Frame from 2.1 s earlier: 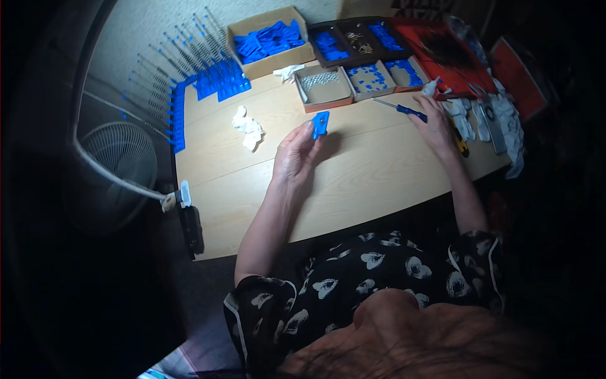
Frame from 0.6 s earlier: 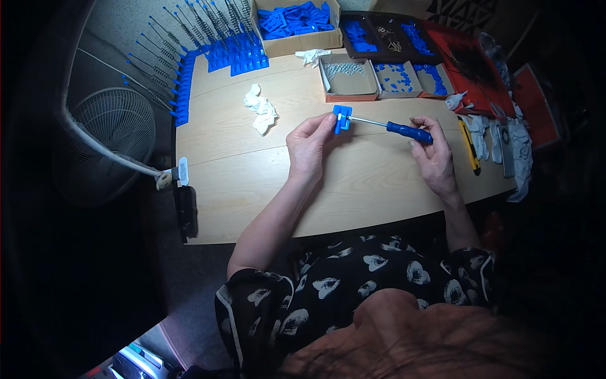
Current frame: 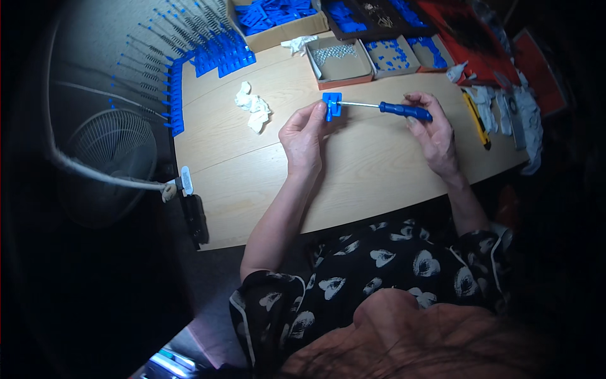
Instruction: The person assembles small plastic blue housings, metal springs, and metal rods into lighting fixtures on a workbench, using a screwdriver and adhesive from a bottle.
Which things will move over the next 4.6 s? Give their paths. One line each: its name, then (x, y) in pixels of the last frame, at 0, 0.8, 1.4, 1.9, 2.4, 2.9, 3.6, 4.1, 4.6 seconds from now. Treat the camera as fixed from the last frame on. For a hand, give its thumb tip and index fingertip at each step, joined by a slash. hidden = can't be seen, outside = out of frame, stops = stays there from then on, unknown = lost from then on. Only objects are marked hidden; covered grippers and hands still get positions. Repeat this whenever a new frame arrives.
right hand: (409, 119)/(410, 92) (405, 114)/(404, 94) (401, 116)/(398, 100) (403, 114)/(402, 92) (403, 111)/(403, 91) (401, 113)/(400, 97) (402, 112)/(403, 95) (401, 112)/(403, 94) (397, 116)/(399, 96)

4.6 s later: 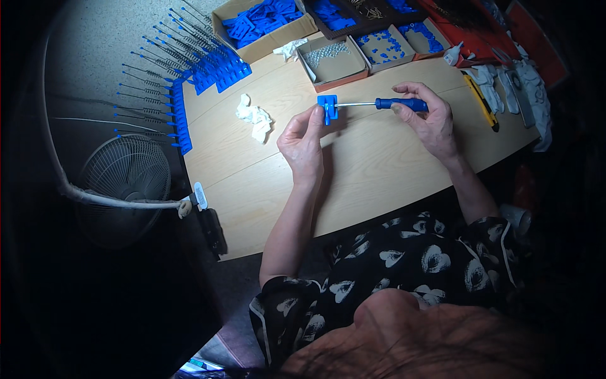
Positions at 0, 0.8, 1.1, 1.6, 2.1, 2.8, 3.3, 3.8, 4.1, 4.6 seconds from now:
blue plastic housing: (328, 107) (339, 112) (353, 78) (380, 88) (381, 88) (353, 120) (352, 108) (352, 104) (346, 101) (329, 95)
blue-handled screwdriver: (382, 103) (383, 106) (381, 87) (420, 84) (420, 76) (397, 109) (398, 119) (405, 112) (415, 103) (401, 110)
left hand: (316, 111)/(319, 107) (330, 114)/(332, 111) (317, 110)/(319, 110) (332, 114)/(329, 110) (369, 96)/(371, 80) (342, 110)/(345, 109) (360, 118)/(337, 105) (360, 114)/(346, 96) (352, 111)/(333, 90) (322, 104)/(318, 94)
right hand: (396, 110)/(396, 89) (393, 109)/(392, 93) (395, 91)/(394, 81) (434, 82)/(427, 84) (436, 77)/(429, 80) (413, 106)/(407, 109) (411, 124)/(407, 120) (418, 118)/(412, 114) (422, 114)/(421, 107) (411, 119)/(412, 108)

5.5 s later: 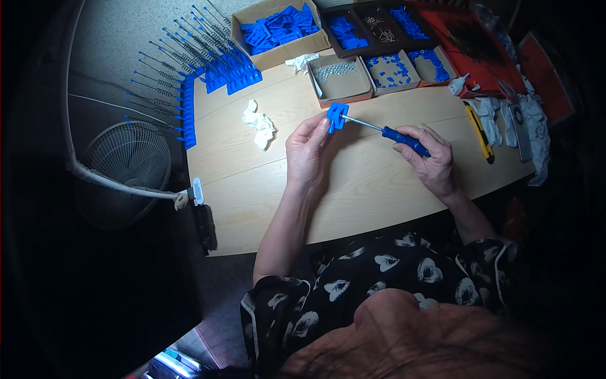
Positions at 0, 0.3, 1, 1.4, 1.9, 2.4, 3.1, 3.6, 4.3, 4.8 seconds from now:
right hand: (396, 147)/(399, 130) (401, 146)/(402, 128) (407, 136)/(409, 117) (409, 130)/(408, 116) (408, 126)/(407, 110) (404, 126)/(403, 113) (402, 124)/(399, 113) (400, 124)/(398, 109) (399, 126)/(400, 114) (398, 126)/(399, 110)

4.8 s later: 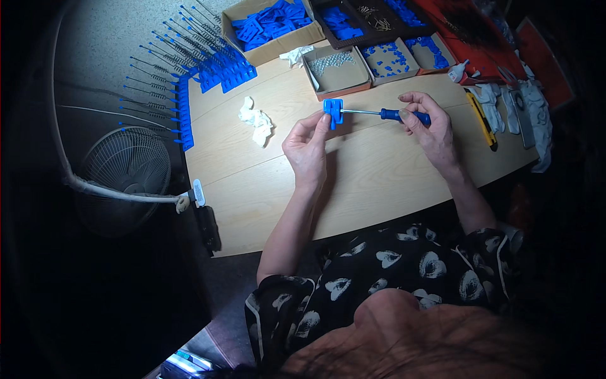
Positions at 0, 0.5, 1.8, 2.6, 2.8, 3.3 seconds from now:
blue plastic housing: (333, 112) (332, 111) (334, 112) (336, 112) (336, 111) (347, 122)
blue-handled screwdriver: (386, 114) (385, 112) (387, 113) (389, 114) (391, 114) (423, 104)
left hand: (325, 118)/(326, 114) (324, 117)/(323, 113) (326, 118)/(325, 113) (328, 118)/(328, 114) (325, 119)/(323, 114) (340, 126)/(338, 109)
right hand: (400, 117)/(400, 99) (399, 117)/(399, 97) (402, 113)/(400, 109) (402, 119)/(402, 112) (400, 120)/(401, 111) (424, 111)/(428, 102)

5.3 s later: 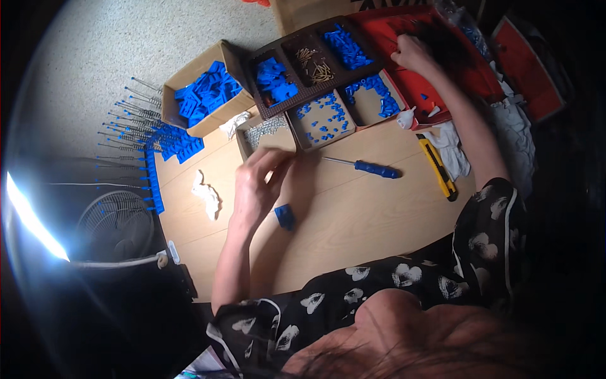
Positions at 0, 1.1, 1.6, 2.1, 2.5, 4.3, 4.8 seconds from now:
white glue bottle: (406, 118) (408, 112) (412, 101) (291, 157) (303, 161) (300, 180) (302, 181)
tiny blue end cap: hidden hidden hidden (257, 189) (258, 196) (268, 203) (268, 202)
left hand: (288, 162)/(291, 157) (310, 113)/(315, 112) (257, 183)/(264, 181) (253, 194)/(258, 183) (255, 200)/(258, 192) (260, 206)/(266, 194) (261, 205)/(266, 195)
right hand: (397, 50)/(402, 45) (407, 133)/(417, 121) (402, 109)/(409, 97) (285, 172)/(278, 156) (301, 167)/(293, 169) (282, 191)/(289, 186) (282, 192)/(290, 186)

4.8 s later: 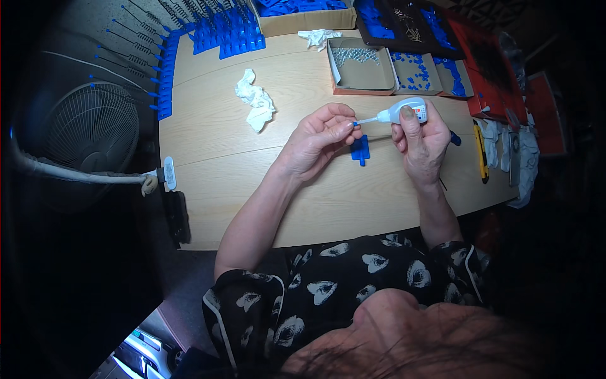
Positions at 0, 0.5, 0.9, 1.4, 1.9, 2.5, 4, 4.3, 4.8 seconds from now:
metal rod with coiled spring: (383, 137) (383, 137) (383, 137) (383, 137) (383, 137) (383, 137) (417, 114) stops
white glue bottle: (405, 112) (404, 113) (407, 113) (406, 112) (475, 105) (469, 100) (482, 105) stops
tiny blue end cap: (355, 123) (356, 125) (355, 124) (353, 124) (344, 125) (335, 118) (345, 122) stops
left hand: (347, 123)/(352, 115) (347, 123)/(353, 116) (347, 123)/(353, 115) (346, 124)/(350, 115) (336, 126)/(341, 112) (330, 118)/(334, 107) (339, 121)/(343, 110) stops
right hand: (405, 109)/(398, 111) (402, 112)/(398, 111) (405, 111)/(400, 111) (407, 110)/(401, 111) (480, 112)/(477, 88) (464, 103)/(474, 95) (442, 118)/(437, 102) (436, 121)/(430, 106) (435, 120)/(425, 107)

